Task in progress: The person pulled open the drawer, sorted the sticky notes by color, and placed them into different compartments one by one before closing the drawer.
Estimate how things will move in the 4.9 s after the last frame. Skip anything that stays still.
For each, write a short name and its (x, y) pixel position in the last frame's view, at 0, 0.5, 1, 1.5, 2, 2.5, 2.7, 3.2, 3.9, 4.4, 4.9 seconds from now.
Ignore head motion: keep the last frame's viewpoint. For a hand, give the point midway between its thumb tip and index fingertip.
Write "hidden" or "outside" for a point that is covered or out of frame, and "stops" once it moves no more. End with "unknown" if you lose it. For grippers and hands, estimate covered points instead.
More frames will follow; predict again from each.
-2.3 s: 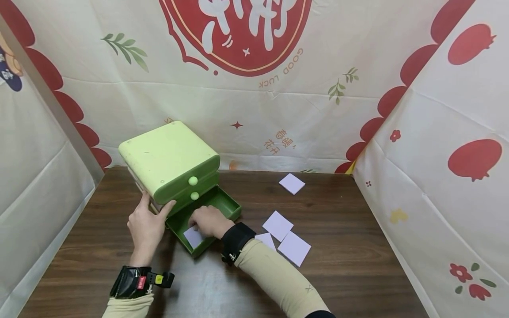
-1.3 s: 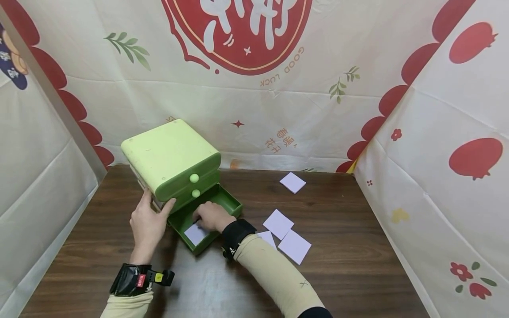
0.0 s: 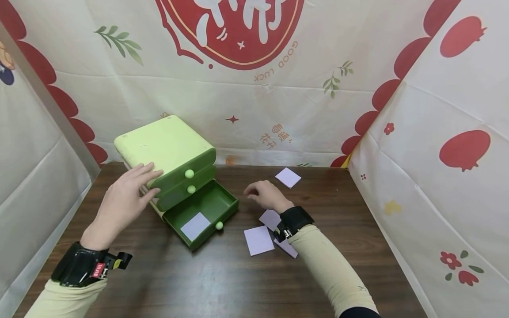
lavender sticky note pad: (270, 220) (272, 219) (271, 219) (272, 218) (272, 218) (272, 216) (273, 216) (274, 211) (260, 200) (245, 190) (222, 186)
right hand: (255, 197) (281, 213) (282, 215) (282, 215) (281, 213) (282, 208) (283, 207) (283, 201) (269, 188) (254, 179) (231, 176)

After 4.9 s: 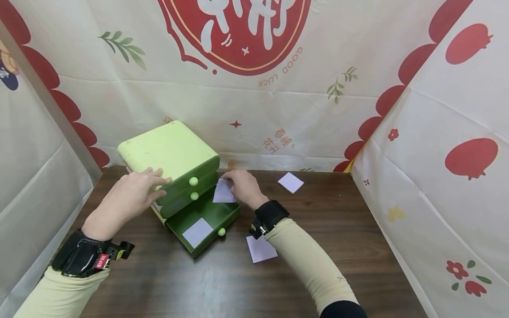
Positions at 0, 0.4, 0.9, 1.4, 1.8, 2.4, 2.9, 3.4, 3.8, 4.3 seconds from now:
lavender sticky note pad: (225, 192) (217, 206) (216, 214) (214, 215) (213, 216) (214, 215) (220, 212) stops
right hand: (234, 181) (223, 197) (221, 209) (221, 208) (220, 210) (221, 207) (229, 197) (246, 188) (266, 191) (272, 208)

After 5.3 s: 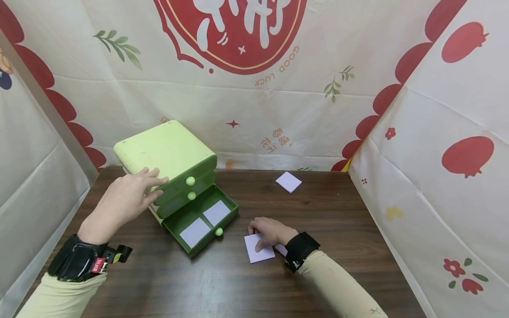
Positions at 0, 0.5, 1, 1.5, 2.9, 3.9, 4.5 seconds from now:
lavender sticky note pad: (259, 247) (259, 247) (259, 237) (257, 223) (204, 217) (189, 237) (189, 237)
right hand: (262, 243) (261, 242) (261, 226) (261, 211) (211, 206) (194, 231) (191, 229)

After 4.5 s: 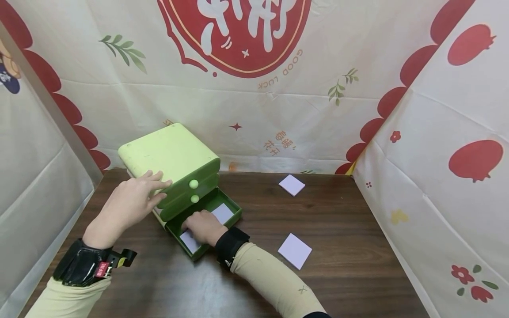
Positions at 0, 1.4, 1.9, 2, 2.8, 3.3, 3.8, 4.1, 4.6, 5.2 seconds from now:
lavender sticky note pad: (295, 251) (295, 251) (295, 251) (295, 251) (295, 251) (295, 255) (294, 256) (295, 256) (293, 252) (287, 244)
right hand: (194, 232) (211, 215) (239, 205) (245, 205) (287, 227) (298, 240) (298, 241) (298, 241) (298, 236) (289, 227)

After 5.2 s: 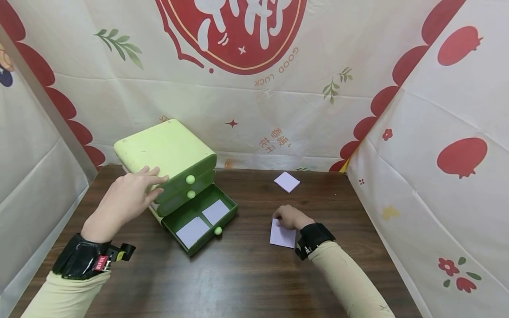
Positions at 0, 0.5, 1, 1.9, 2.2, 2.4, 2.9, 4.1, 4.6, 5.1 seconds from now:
lavender sticky note pad: (282, 234) (275, 225) (267, 211) (252, 201) (242, 197) (236, 195) (218, 203) (210, 215) stops
right hand: (284, 223) (277, 213) (268, 200) (252, 190) (245, 186) (238, 184) (222, 189) (215, 210) stops

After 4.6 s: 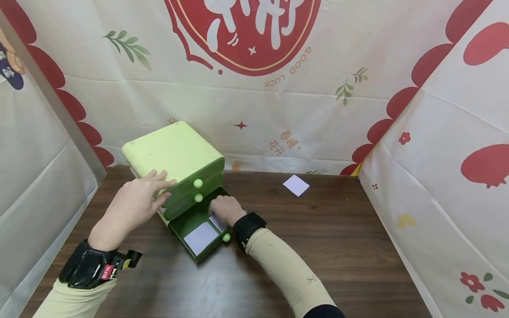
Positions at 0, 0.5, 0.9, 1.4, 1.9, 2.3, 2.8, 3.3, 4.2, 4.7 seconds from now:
lavender sticky note pad: (296, 185) (296, 185) (296, 185) (296, 185) (296, 185) (296, 185) (297, 185) (294, 187) (291, 195) (284, 207)
right hand: (222, 215) (222, 215) (225, 213) (234, 202) (261, 198) (283, 200) (294, 198) (295, 199) (295, 203) (292, 211)

